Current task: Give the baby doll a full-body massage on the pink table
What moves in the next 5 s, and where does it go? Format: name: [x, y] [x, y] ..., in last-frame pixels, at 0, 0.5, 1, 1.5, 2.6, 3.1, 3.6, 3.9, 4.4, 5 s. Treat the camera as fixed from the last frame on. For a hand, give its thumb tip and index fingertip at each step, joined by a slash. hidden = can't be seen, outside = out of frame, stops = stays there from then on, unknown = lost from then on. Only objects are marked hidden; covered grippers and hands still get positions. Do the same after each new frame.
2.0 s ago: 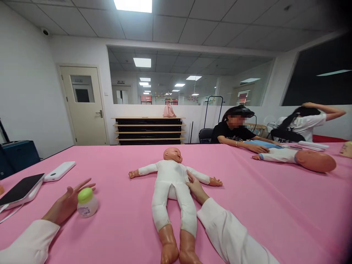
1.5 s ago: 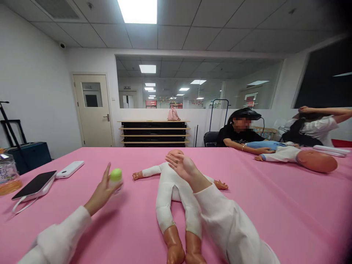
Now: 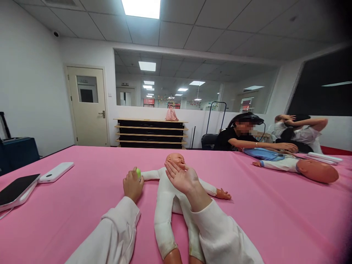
small bottle with green cap: [137, 177] [119, 180] stops
baby doll with white cloth body: [174, 188] [174, 188] [174, 188] [174, 188] [171, 196] [168, 200] [173, 197] [170, 196] stops
left hand: [140, 175]/[136, 167] [152, 168]/[144, 157] [183, 199]/[186, 177] [168, 191]/[170, 181] [161, 188]/[164, 180] [159, 179]/[162, 175] [169, 160]/[163, 155] [164, 160]/[161, 156] stops
right hand: [178, 164]/[172, 159] [171, 164]/[163, 160] [164, 173]/[164, 161] [178, 160]/[176, 157] [168, 166]/[181, 158] [162, 169]/[173, 160] [174, 162]/[172, 161] [171, 162]/[168, 155] stops

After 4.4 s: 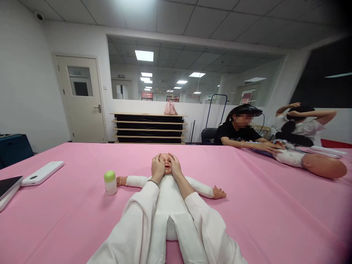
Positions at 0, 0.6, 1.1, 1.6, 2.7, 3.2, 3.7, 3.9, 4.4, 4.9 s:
left hand: [160, 158]/[160, 154] [161, 158]/[160, 154] [161, 158]/[161, 154] [162, 158]/[160, 154] [165, 169]/[161, 158] stops
right hand: [170, 158]/[167, 153] [170, 159]/[168, 154] [172, 158]/[169, 155] [171, 159]/[170, 155] [170, 168]/[173, 158] stops

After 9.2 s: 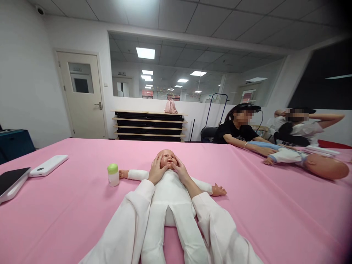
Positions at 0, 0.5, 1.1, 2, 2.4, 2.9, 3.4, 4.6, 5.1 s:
small bottle with green cap: [113, 175] [113, 175] [113, 175] [113, 175] [113, 175] [113, 175] [114, 176] [117, 183] [114, 186]
left hand: [167, 165]/[162, 154] [166, 163]/[162, 154] [168, 165]/[162, 154] [164, 161]/[163, 154] [160, 163]/[161, 156] [123, 179]/[125, 165] [121, 176]/[107, 163] [121, 183]/[113, 170] [162, 230]/[163, 195]
right hand: [171, 163]/[173, 154] [172, 161]/[173, 154] [171, 162]/[173, 154] [173, 160]/[173, 154] [174, 161]/[174, 155] [168, 209]/[164, 190] [142, 180]/[140, 168] [155, 181]/[133, 184] [153, 181]/[128, 186]

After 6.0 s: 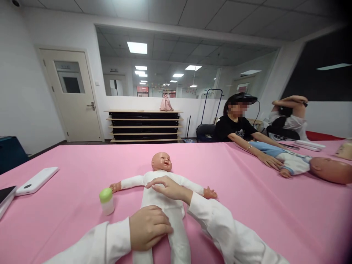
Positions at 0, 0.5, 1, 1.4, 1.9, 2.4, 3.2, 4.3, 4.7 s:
left hand: [164, 235]/[175, 233] [178, 205]/[184, 203] [167, 194]/[175, 194] [168, 199]/[176, 200] [168, 205]/[178, 205] [176, 223]/[185, 223] [168, 220]/[175, 222] [153, 201]/[160, 198] [153, 201]/[160, 199]
right hand: [151, 188]/[144, 190] [149, 181]/[144, 184] [160, 176]/[153, 176] [159, 181]/[152, 180] [153, 182]/[147, 182] [156, 190]/[149, 194] [163, 192]/[156, 196] [171, 189]/[163, 184] [171, 189]/[163, 184]

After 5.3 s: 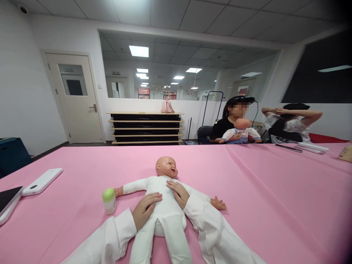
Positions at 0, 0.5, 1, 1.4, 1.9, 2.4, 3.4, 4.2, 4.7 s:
left hand: [156, 202]/[163, 200] [166, 219]/[178, 220] [160, 206]/[168, 201] [156, 206]/[164, 201] [156, 206]/[164, 201] [156, 206]/[164, 201] [156, 214]/[166, 210] [156, 204]/[164, 198] [155, 204]/[163, 198]
right hand: [173, 191]/[165, 186] [161, 191]/[153, 192] [165, 188]/[158, 182] [174, 195]/[167, 187] [174, 195]/[166, 186] [173, 195]/[165, 186] [172, 195]/[166, 193] [172, 191]/[165, 184] [175, 194]/[168, 186]

